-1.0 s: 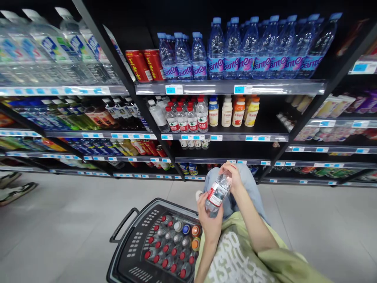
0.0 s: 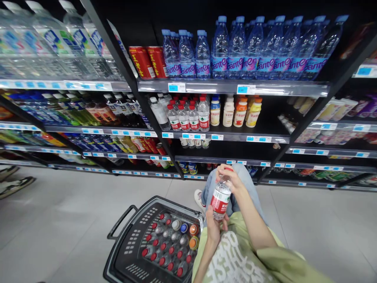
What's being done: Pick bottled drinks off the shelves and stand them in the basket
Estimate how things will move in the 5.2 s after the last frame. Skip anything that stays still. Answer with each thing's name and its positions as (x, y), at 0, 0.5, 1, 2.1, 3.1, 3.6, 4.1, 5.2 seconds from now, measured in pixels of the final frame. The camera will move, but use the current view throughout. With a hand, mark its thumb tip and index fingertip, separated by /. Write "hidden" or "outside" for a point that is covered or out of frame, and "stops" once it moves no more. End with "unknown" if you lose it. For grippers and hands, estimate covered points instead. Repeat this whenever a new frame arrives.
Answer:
small red-capped water bottle: (221, 197) (217, 197) (218, 200) (191, 222) (181, 268) (168, 264) (155, 260) (146, 256)
left hand: (209, 206)/(224, 214) (220, 205)/(207, 198) (207, 211)/(213, 207) (190, 227)/(183, 214) (181, 277)/(175, 268) unknown
right hand: (218, 171)/(224, 175) (215, 170)/(222, 175) (211, 185)/(217, 187) (179, 225)/(180, 218) (188, 222)/(188, 221) (189, 224)/(188, 223) (187, 226)/(187, 225) (184, 228)/(184, 228)

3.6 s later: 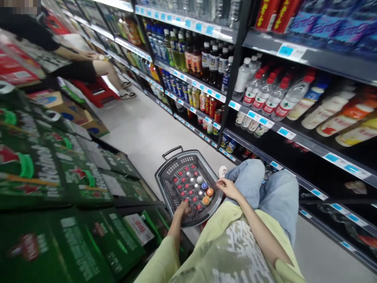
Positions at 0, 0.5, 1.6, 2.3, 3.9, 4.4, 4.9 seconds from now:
small red-capped water bottle: (185, 195) (179, 187) (175, 180) (174, 173) stops

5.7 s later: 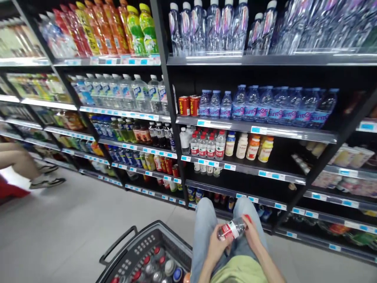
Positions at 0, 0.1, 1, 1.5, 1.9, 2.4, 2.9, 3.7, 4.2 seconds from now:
small red-capped water bottle: (233, 229) (234, 227) (246, 231) (246, 230) (247, 233) (232, 226) (226, 220) (226, 229) (207, 253)
left hand: (232, 236)/(227, 230) (232, 232)/(230, 231) (246, 246)/(240, 238) (246, 247)/(239, 232) (241, 235)/(241, 240) (218, 222)/(232, 238) (216, 221)/(222, 222) unknown
right hand: (241, 216)/(243, 222) (245, 215)/(246, 221) (253, 213)/(257, 221) (253, 214)/(255, 220) (253, 217)/(251, 217) (235, 216)/(236, 214) (224, 205)/(227, 207) (221, 211)/(224, 212) (196, 246)/(195, 234)

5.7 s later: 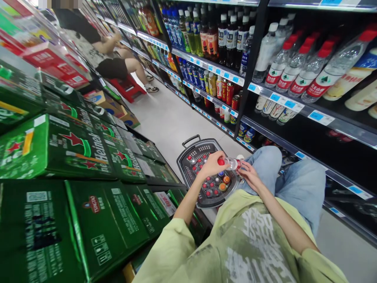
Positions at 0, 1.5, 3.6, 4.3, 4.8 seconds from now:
small red-capped water bottle: (230, 164) (197, 152) (200, 154) (201, 150) (201, 150)
left hand: (228, 164)/(223, 162) (199, 148)/(196, 149) (198, 154)/(200, 155) (201, 148)/(203, 148) (264, 162)/(267, 165)
right hand: (238, 170)/(241, 162) (244, 165)/(243, 163) (242, 162)/(240, 163) (242, 157)/(240, 159) (280, 166)/(282, 160)

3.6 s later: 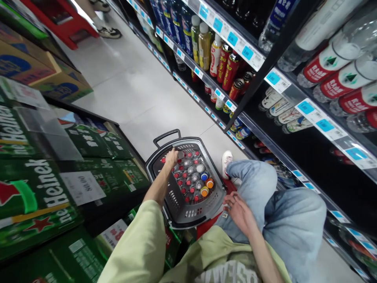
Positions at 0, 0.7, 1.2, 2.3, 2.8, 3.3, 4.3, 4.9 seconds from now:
bottle with white illustrated label: (296, 125) (296, 125) (296, 125) (296, 125) (296, 125) (301, 131) (281, 207) (281, 209)
left hand: (177, 156)/(178, 157) (180, 151)/(183, 149) (263, 197)/(265, 199) (263, 200)/(265, 200) (261, 195)/(267, 198) (263, 198)/(266, 200) (282, 228)/(270, 208) (272, 238)/(270, 216)
right hand: (235, 197)/(232, 195) (238, 196)/(233, 193) (287, 220)/(289, 207) (308, 181)/(319, 176) unknown

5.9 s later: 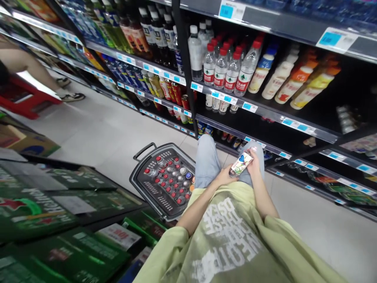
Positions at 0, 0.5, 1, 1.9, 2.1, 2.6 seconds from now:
bottle with white illustrated label: (242, 164) (241, 164) (225, 181) (186, 174) (175, 165) (163, 159)
left hand: (239, 180)/(236, 165) (239, 172)/(239, 172) (216, 163)/(215, 159) (172, 164)/(170, 168) (166, 155)/(164, 159) (163, 153)/(159, 153)
right hand: (250, 149)/(251, 148) (239, 155)/(239, 155) (217, 178)/(213, 169) (221, 175)/(226, 176) (220, 173)/(227, 178) (218, 172)/(225, 176)

